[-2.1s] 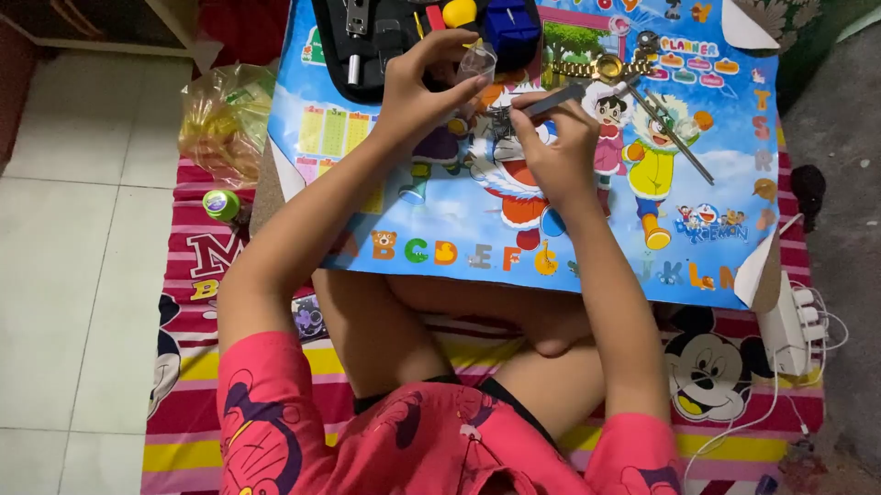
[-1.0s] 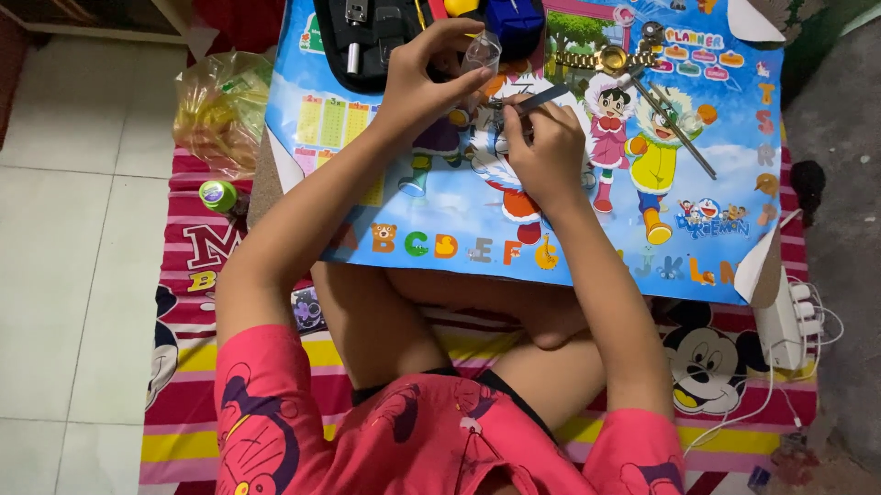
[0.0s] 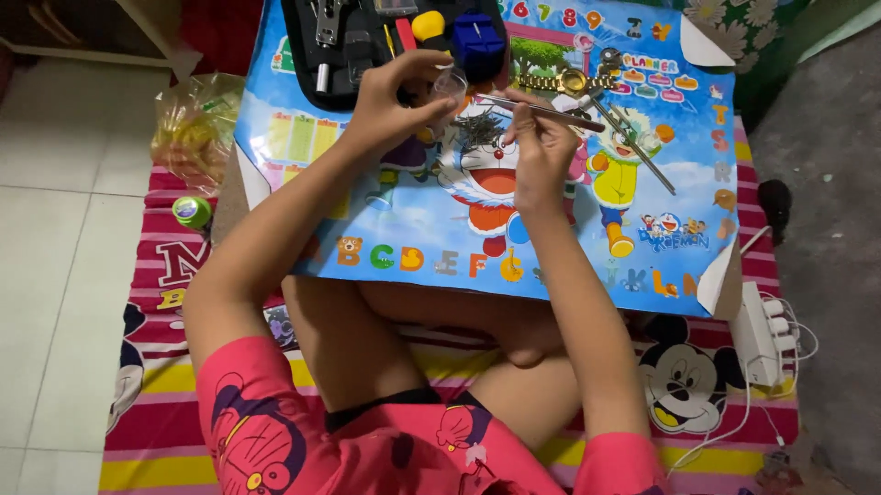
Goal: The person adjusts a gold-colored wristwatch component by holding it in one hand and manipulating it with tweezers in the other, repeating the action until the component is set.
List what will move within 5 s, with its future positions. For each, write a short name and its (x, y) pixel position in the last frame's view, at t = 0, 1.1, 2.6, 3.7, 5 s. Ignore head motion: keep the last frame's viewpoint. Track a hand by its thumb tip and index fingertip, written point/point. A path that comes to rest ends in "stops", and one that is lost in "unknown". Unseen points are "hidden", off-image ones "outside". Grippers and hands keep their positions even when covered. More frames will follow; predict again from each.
metal tweezers: (542, 113) (485, 125) (478, 159) (509, 145) (472, 174)
small clear plastic container: (449, 87) (451, 98) (447, 102) stops
left hand: (452, 109)/(451, 61) (454, 116)/(456, 77) (453, 116)/(453, 79) (451, 120)/(456, 82) (453, 124)/(457, 93)
right hand: (516, 106)/(509, 94) (474, 138)/(477, 153) (477, 183)/(461, 187) (507, 165)/(478, 168) (468, 197)/(447, 196)

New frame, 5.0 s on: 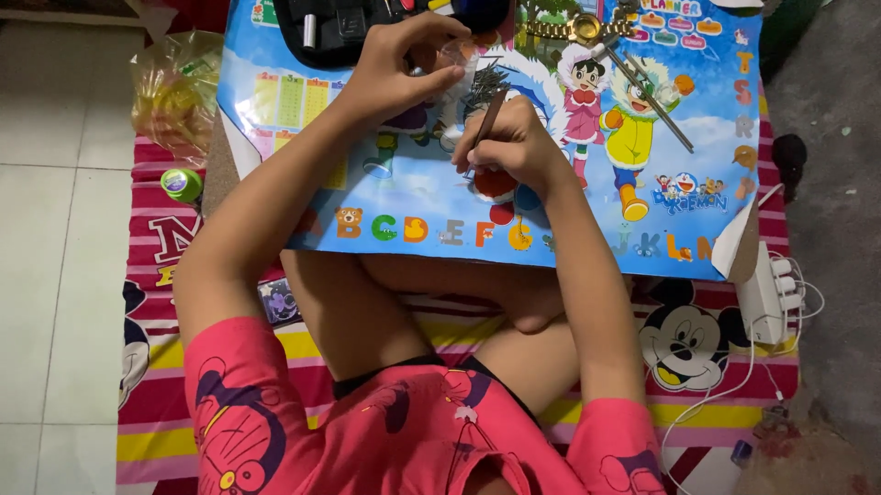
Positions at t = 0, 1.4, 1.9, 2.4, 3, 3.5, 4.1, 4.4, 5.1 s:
metal tweezers: (483, 133) (593, 34) (472, 84) (485, 86) (470, 118) (476, 107) (477, 106) (476, 107) (477, 126)
small clear plastic container: (456, 58) (449, 60) (428, 19) (440, 42) stops
left hand: (462, 76)/(467, 39) (452, 71)/(458, 37) (433, 32)/outside (442, 56)/(446, 13) (440, 53)/(444, 17) (438, 47)/(443, 13) (439, 50)/(443, 18) stops
right hand: (479, 160)/(456, 159) (548, 50)/(526, 30) (455, 83)/(441, 93) (456, 88)/(456, 96) (450, 109)/(466, 127) (451, 102)/(468, 127) (458, 110)/(463, 118) (455, 110)/(468, 128) (464, 127)/(484, 146)

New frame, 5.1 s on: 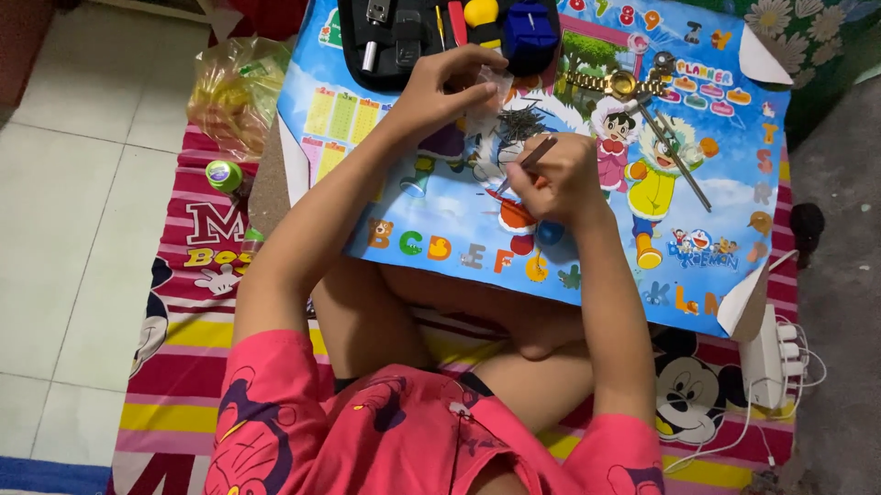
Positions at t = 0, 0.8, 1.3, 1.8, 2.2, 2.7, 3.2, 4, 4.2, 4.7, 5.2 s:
metal tweezers: (524, 165) (512, 165) (507, 163) (511, 164) (511, 163) (579, 121) (605, 119) (573, 118) (599, 107) (558, 115) (556, 113)
small clear plastic container: (494, 84) (494, 83) (492, 83) (492, 83) (492, 84) (496, 91) (506, 105) (500, 108) (499, 101) (497, 87) (499, 88)
left hand: (493, 91)/(502, 67) (495, 91)/(505, 64) (494, 92)/(502, 64) (493, 90)/(501, 63) (494, 90)/(502, 64) (493, 106)/(505, 68) (500, 127)/(518, 72) (500, 121)/(507, 70) (489, 107)/(480, 62) (493, 95)/(465, 48) (498, 98)/(470, 53)
right hand: (512, 164)/(528, 183) (496, 167)/(510, 184) (489, 177)/(518, 185) (497, 176)/(509, 183) (497, 176)/(510, 181) (536, 133)/(533, 153) (571, 106)/(562, 127) (543, 110)/(540, 126) (566, 99)/(558, 126) (548, 108)/(552, 136) (537, 114)/(548, 135)

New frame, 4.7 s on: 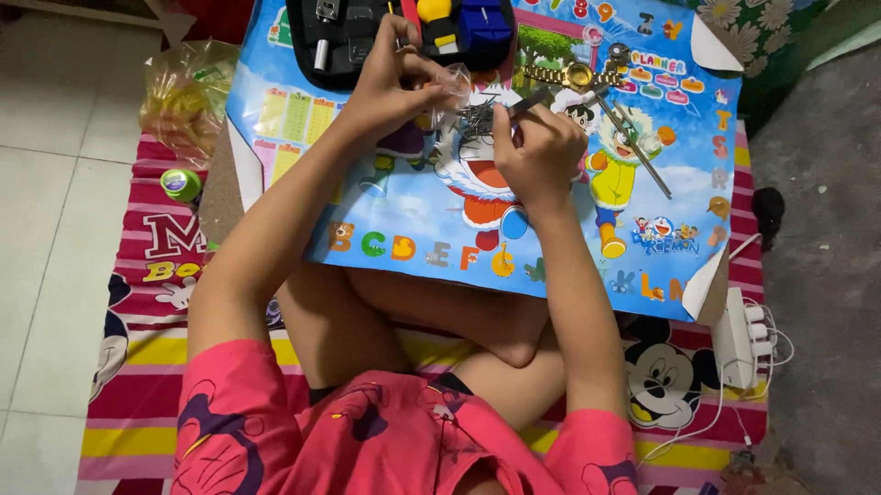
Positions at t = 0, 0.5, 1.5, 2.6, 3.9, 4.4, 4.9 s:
metal tweezers: (513, 111) (513, 110) (529, 104) (562, 96) (503, 121) (559, 117) (532, 117)
small clear plastic container: (452, 85) (454, 87) (450, 83) (455, 103) stops
left hand: (449, 94)/(416, 47) (454, 96)/(422, 52) (446, 93)/(426, 54) (452, 123)/(450, 85) (456, 119)/(451, 85) (453, 121)/(452, 87) (453, 128)/(454, 88)
right hand: (503, 105)/(508, 133) (494, 112)/(507, 132) (502, 112)/(504, 135) (531, 95)/(523, 118) (485, 124)/(492, 128) (528, 97)/(517, 113) (503, 107)/(499, 109)

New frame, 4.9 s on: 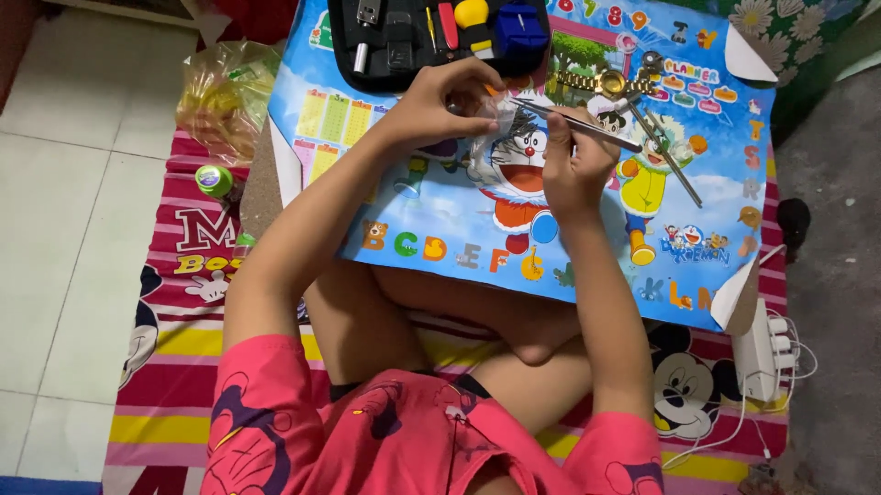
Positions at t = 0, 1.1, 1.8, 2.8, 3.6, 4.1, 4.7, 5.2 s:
metal tweezers: (578, 124) (526, 139) (534, 130) (592, 126) (614, 122) (631, 117) (575, 114) (577, 112)
small clear plastic container: (496, 110) (491, 91) (493, 93) (501, 111) (500, 106) (499, 96) stops
left hand: (494, 132)/(498, 93) (495, 114)/(493, 71) (496, 115)/(494, 74) (499, 131)/(504, 90) (500, 129)/(505, 87) (496, 119)/(500, 77) stops
right hand: (550, 113)/(544, 115) (513, 135)/(519, 142) (519, 131)/(521, 140) (568, 115)/(554, 132) (588, 109)/(565, 143) (610, 103)/(591, 129) (552, 110)/(555, 143) (556, 111)/(554, 121)

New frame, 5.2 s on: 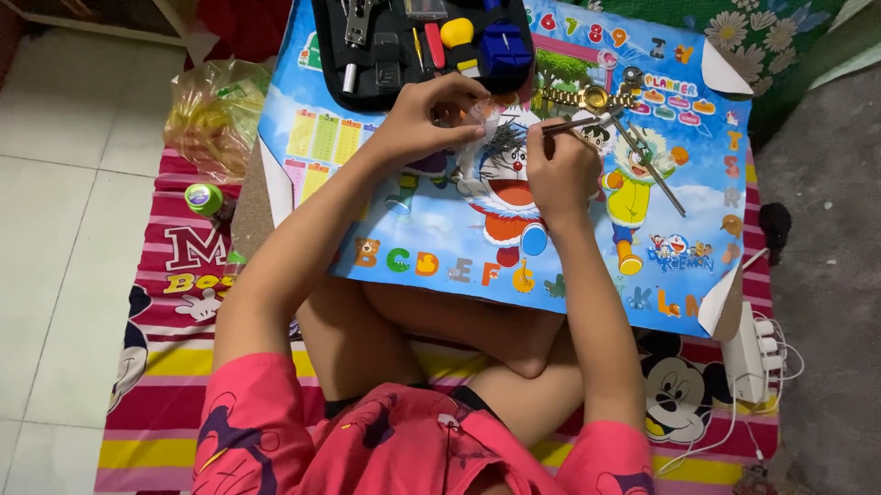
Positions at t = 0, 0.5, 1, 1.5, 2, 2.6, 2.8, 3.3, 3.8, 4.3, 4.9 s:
metal tweezers: (559, 128) (555, 127) (551, 125) (548, 122) (544, 124) (540, 125) (542, 126) (550, 121) (569, 119) (571, 130) (551, 131)
right hand: (538, 127)/(537, 137) (535, 131)/(532, 136) (530, 133)/(535, 135) (528, 131)/(535, 142) (527, 129)/(534, 146) (522, 129)/(531, 149) (523, 129)/(530, 143) (528, 126)/(531, 144) (547, 114)/(535, 135) (551, 118)/(533, 155) (538, 122)/(525, 154)

